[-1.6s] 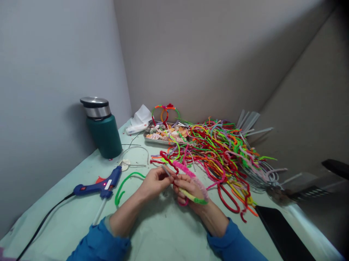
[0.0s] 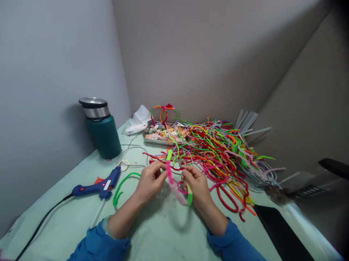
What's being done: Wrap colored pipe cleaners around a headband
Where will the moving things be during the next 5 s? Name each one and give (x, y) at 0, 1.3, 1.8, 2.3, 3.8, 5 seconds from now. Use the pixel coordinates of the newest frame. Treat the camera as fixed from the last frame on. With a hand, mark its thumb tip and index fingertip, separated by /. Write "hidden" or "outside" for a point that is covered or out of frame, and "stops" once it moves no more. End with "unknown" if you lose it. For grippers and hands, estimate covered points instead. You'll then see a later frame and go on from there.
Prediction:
headband wrapped in colorful pipe cleaners: (174, 186) (181, 191) (181, 205) (215, 177) (207, 162) (182, 187)
red pipe cleaner: (161, 162) (170, 161) (168, 165) (158, 169) (178, 180) (173, 176)
left hand: (169, 172)/(170, 172) (175, 176)/(171, 179) (173, 178)/(172, 175) (171, 175)/(172, 177) (175, 175)/(175, 174) (170, 177)/(168, 179)
right hand: (183, 170)/(182, 169) (173, 179)/(174, 181) (171, 182)/(171, 185) (177, 183)/(175, 186) (179, 176)/(178, 178) (170, 179)/(172, 182)

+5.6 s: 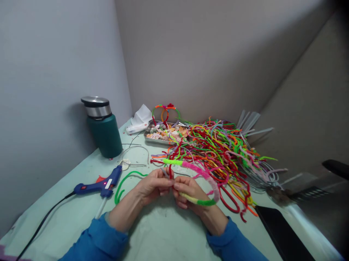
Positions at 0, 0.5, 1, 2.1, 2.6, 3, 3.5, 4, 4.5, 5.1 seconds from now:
headband wrapped in colorful pipe cleaners: (204, 174) (214, 167) (209, 161) (216, 160) (213, 164) (188, 180) (194, 178) (217, 166) (208, 163) (205, 161)
red pipe cleaner: (170, 170) (168, 161) (163, 166) (165, 173) (181, 165) (175, 171) (168, 170) (167, 164) (168, 164) (174, 165)
left hand: (174, 182)/(173, 179) (173, 177)/(174, 178) (176, 173)/(173, 177) (177, 179)/(178, 179) (177, 176)/(174, 180) (175, 175)/(171, 178) (174, 178)/(173, 177) (173, 176)/(175, 178) stops
right hand: (174, 185)/(174, 187) (178, 185)/(176, 187) (179, 177)/(180, 179) (180, 181)/(180, 179) (178, 180)/(176, 182) (173, 178)/(175, 182) (172, 182)/(174, 186) (179, 185)/(175, 185) (178, 178)/(178, 181) (181, 175)/(180, 178)

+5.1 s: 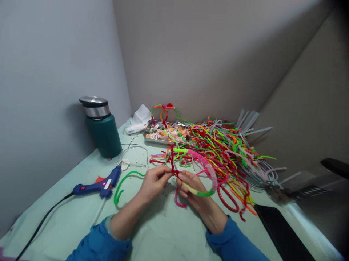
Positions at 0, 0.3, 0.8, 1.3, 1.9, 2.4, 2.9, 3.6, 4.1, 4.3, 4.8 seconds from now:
headband wrapped in colorful pipe cleaners: (204, 161) (218, 160) (218, 161) (207, 166) (193, 175) (213, 163) (208, 161) (213, 162) (212, 164) (203, 166) (187, 183)
red pipe cleaner: (173, 165) (175, 165) (180, 166) (175, 167) (163, 166) (166, 165) (166, 166) (171, 169) (178, 170) (178, 169) (170, 180)
left hand: (173, 174)/(174, 176) (175, 176)/(173, 176) (175, 182)/(175, 183) (175, 176)/(170, 179) (171, 178)/(171, 176) (173, 176)/(173, 178) (175, 171)/(169, 178) (174, 174)/(174, 178) (175, 175)/(171, 181) (174, 174)/(171, 179) (171, 176)/(172, 177)
right hand: (180, 175)/(179, 177) (179, 181)/(179, 180) (179, 185)/(177, 183) (175, 181)/(175, 184) (172, 182)/(172, 186) (178, 186)/(174, 186) (178, 177)/(177, 179) (180, 179)/(178, 179) (176, 182)/(174, 184) (174, 179)/(175, 182) (171, 181)/(173, 184)

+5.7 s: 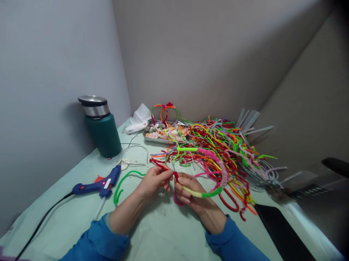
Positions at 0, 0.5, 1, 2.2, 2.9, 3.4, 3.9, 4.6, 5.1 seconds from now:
headband wrapped in colorful pipe cleaners: (215, 157) (193, 164) (216, 165) (191, 174) (167, 209) (215, 158) (213, 157) (177, 189) (213, 157)
red pipe cleaner: (165, 169) (163, 170) (175, 176) (172, 177) (174, 175) (170, 178) (174, 183) (171, 168) (173, 173)
left hand: (174, 171)/(171, 174) (173, 171)/(171, 174) (174, 175)/(172, 175) (173, 172)/(173, 173) (171, 173)/(168, 177) (168, 167)/(173, 167) (174, 179)/(174, 177) (171, 173)/(167, 177) (173, 179)/(176, 179)
right hand: (178, 180)/(178, 181) (176, 174)/(177, 178) (178, 180)/(177, 182) (174, 179)/(175, 183) (174, 177)/(175, 181) (181, 178)/(182, 178) (178, 184)/(177, 183) (171, 178)/(174, 182) (178, 186)/(175, 186)

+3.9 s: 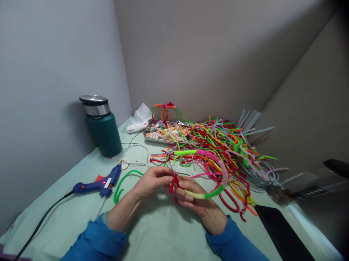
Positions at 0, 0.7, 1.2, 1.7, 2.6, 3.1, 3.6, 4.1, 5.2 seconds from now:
headband wrapped in colorful pipe cleaners: (214, 157) (177, 189) (213, 158) (212, 156) (214, 155) (212, 159) (206, 160) (189, 171) (207, 156)
red pipe cleaner: (174, 183) (172, 168) (174, 173) (168, 171) (173, 174) (176, 181) (176, 180) (171, 175) (173, 179)
left hand: (174, 179)/(174, 177) (171, 173)/(167, 177) (174, 179)/(176, 179) (176, 176)/(172, 177) (173, 169)/(176, 173) (173, 170)/(173, 176) (174, 171)/(174, 173) (170, 169)/(168, 178) (171, 172)/(170, 177)
right hand: (178, 184)/(178, 184) (171, 178)/(174, 182) (178, 186)/(175, 186) (177, 184)/(176, 185) (177, 179)/(178, 182) (176, 181)/(176, 183) (176, 178)/(175, 179) (170, 178)/(173, 183) (176, 184)/(176, 185)

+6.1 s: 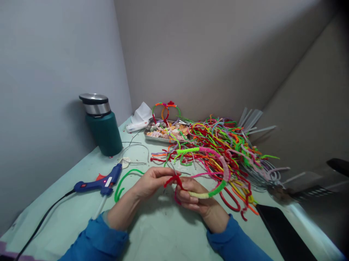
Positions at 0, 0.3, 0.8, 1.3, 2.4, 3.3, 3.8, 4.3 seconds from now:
headband wrapped in colorful pipe cleaners: (217, 155) (218, 157) (219, 159) (218, 159) (217, 159) (164, 200) (208, 152) (196, 161)
red pipe cleaner: (174, 179) (174, 181) (174, 185) (174, 187) (175, 187) (171, 174) (175, 178) (173, 174)
left hand: (174, 179)/(178, 175) (174, 182)/(178, 185) (174, 183)/(178, 184) (173, 185)/(177, 184) (173, 185)/(175, 184) (171, 170)/(166, 176) (172, 169)/(174, 174) (172, 168)/(169, 174)
right hand: (182, 186)/(178, 185) (182, 190)/(177, 185) (182, 193)/(177, 193) (182, 193)/(177, 193) (180, 193)/(174, 190) (171, 177)/(173, 181) (178, 181)/(180, 183) (175, 178)/(178, 182)

